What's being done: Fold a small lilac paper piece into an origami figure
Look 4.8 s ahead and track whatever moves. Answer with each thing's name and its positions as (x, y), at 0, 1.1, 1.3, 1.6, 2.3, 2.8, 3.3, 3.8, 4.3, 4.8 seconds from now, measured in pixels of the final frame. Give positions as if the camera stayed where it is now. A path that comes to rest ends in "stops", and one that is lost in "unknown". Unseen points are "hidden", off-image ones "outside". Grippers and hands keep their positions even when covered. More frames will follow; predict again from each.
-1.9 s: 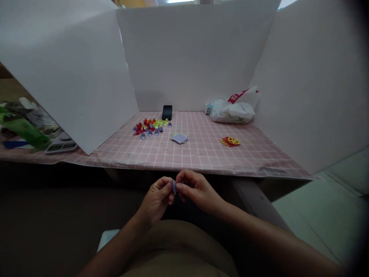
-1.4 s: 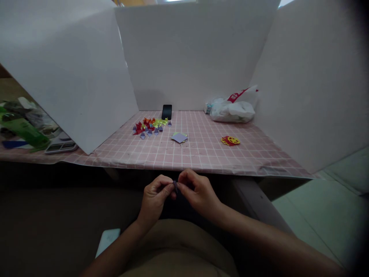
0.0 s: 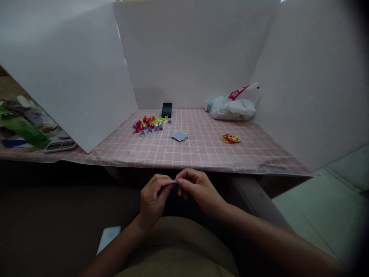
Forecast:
small folded lilac paper piece: (175, 182) (176, 185) (174, 186) (174, 187) (175, 191) (176, 191) (175, 192) (175, 192) (175, 191) (175, 187)

